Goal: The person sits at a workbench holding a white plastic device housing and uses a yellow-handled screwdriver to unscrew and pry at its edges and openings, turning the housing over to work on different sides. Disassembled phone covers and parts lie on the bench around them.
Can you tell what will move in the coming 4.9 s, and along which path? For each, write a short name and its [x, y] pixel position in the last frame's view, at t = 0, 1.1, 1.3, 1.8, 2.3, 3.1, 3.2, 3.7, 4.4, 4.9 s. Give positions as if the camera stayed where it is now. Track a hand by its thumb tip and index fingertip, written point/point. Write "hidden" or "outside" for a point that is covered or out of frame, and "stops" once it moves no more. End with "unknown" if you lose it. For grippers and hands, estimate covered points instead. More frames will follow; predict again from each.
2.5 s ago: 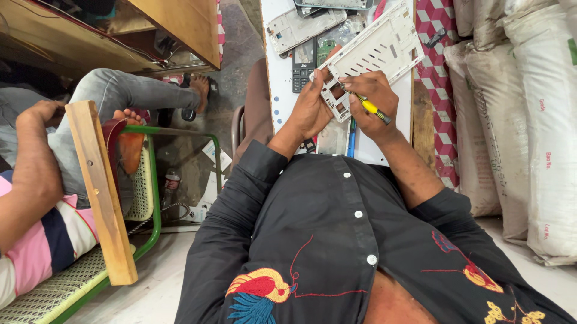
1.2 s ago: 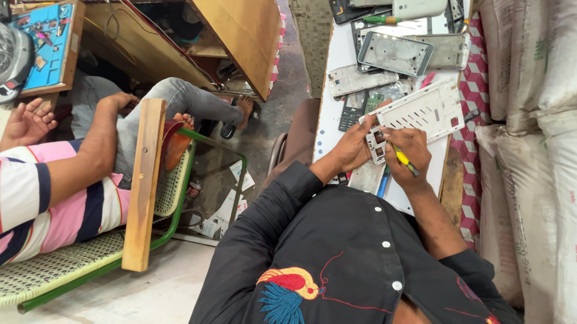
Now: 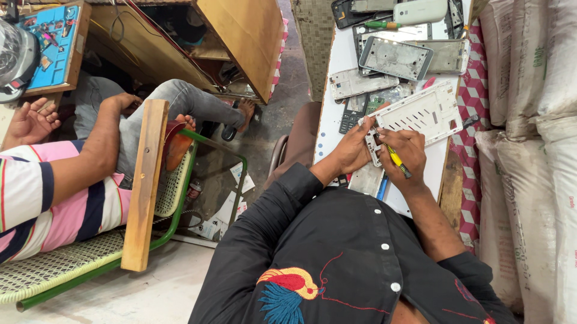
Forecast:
yellow-handled screwdriver: [396, 158] [415, 163] [416, 165] [388, 151] [385, 144] [387, 133] [389, 133] [396, 133] [395, 137] [412, 149]
left hand: [365, 115]/[388, 104] [363, 121]/[383, 108] [358, 120]/[382, 105] [345, 120]/[383, 106] [350, 121]/[387, 107] [362, 118]/[389, 97] [362, 119]/[388, 97] [367, 119]/[392, 95] [365, 119]/[389, 97] [353, 118]/[383, 101]
right hand: [383, 147]/[382, 138] [395, 150]/[408, 131] [398, 153]/[407, 133] [372, 138]/[375, 133] [373, 136]/[377, 129] [376, 129]/[381, 121] [376, 128]/[383, 122] [382, 125]/[391, 120] [381, 128]/[390, 124] [403, 139]/[404, 124]

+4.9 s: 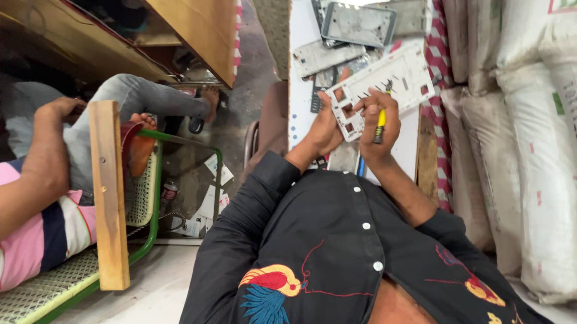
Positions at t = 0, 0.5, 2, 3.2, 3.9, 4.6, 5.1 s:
yellow-handled screwdriver: [381, 118] [368, 129] [364, 138] [366, 136] [358, 147] [415, 151] [442, 140]
left hand: [318, 93]/[347, 71] [316, 94]/[350, 75] [348, 107]/[353, 80] [322, 97]/[354, 83] [319, 92]/[349, 80] [325, 86]/[358, 71] [313, 84]/[347, 66]
right hand: [370, 109]/[370, 94] [354, 115]/[354, 103] [350, 121]/[351, 116] [350, 120]/[353, 114] [343, 129]/[349, 122] [409, 134]/[408, 122] [443, 126]/[444, 109]

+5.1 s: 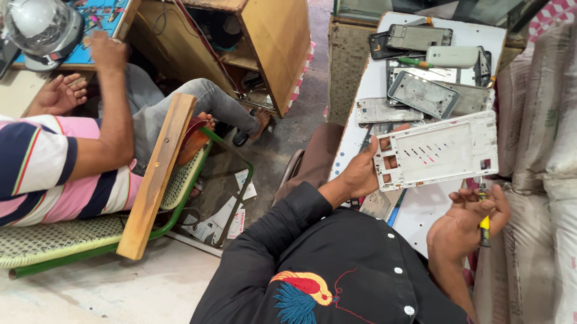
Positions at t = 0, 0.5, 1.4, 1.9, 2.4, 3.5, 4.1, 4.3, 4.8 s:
white plastic device housing: [436, 150] [411, 144] [361, 137] [350, 158] [349, 176] [349, 173] [349, 172] [348, 173] [359, 173]
yellow-handled screwdriver: [484, 221] [450, 202] [483, 198] [424, 263] [420, 270] [418, 266] [416, 264] stops
left hand: [373, 134]/[407, 129] [354, 145]/[374, 129] [351, 148]/[365, 139] [356, 173]/[365, 162] [344, 181]/[366, 171] [343, 178]/[362, 177] [344, 174]/[365, 171] [342, 177]/[366, 169] [347, 172]/[369, 169]
right hand: [488, 208]/[492, 193] [445, 185]/[438, 168] [509, 203]/[467, 172] [387, 234]/[390, 225] [385, 236]/[385, 231] [383, 226]/[385, 224] [386, 223]/[388, 220] stops

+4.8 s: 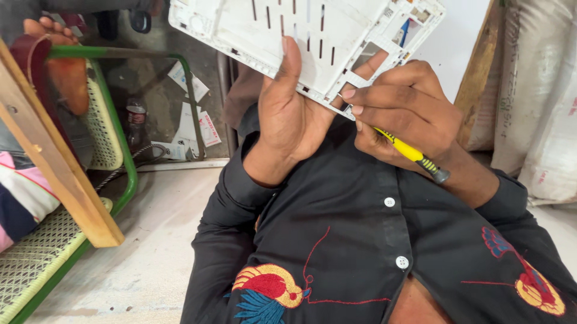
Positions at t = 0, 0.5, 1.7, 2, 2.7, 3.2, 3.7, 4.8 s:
white plastic device housing: [302, 36] [302, 29] outside outside outside outside outside outside
yellow-handled screwdriver: [408, 150] [406, 151] [394, 111] [394, 106] [394, 100] [396, 97] [398, 87] [456, 7]
left hand: [283, 44]/[315, 19] [282, 44]/[316, 18] [285, 2]/outside outside [285, 1]/outside [285, 0]/outside outside outside
right hand: [363, 107]/[363, 110] [360, 107]/[362, 110] [355, 77]/[353, 73] [354, 72]/[353, 68] [353, 70]/[356, 62] [354, 69]/[357, 62] [356, 68]/[359, 56] outside

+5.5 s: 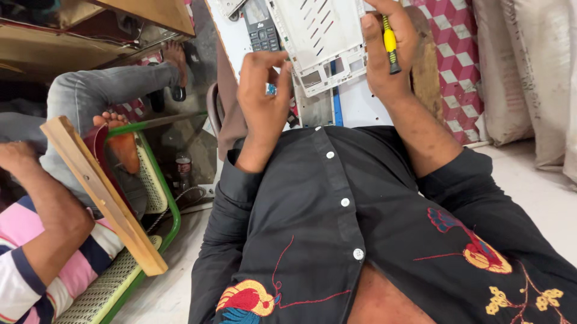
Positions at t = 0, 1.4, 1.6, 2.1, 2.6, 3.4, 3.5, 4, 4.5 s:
white plastic device housing: [325, 31] outside outside outside outside outside outside [337, 52] [341, 56]
yellow-handled screwdriver: [389, 40] [385, 9] [383, 8] [382, 9] [381, 11] [388, 16] [390, 19] [398, 38] [402, 37]
left hand: [289, 63]/[283, 55] [309, 63]/[309, 59] [308, 62]/[308, 58] [308, 59]/[308, 54] [322, 63]/[319, 54] [239, 74]/[236, 74] [228, 84]/[226, 82] [220, 101]/[217, 108] [205, 104]/[195, 90]
right hand: [367, 20]/[365, 2] outside outside outside outside [365, 1]/outside [367, 4]/outside [375, 21]/[381, 30] [379, 25]/[388, 31]

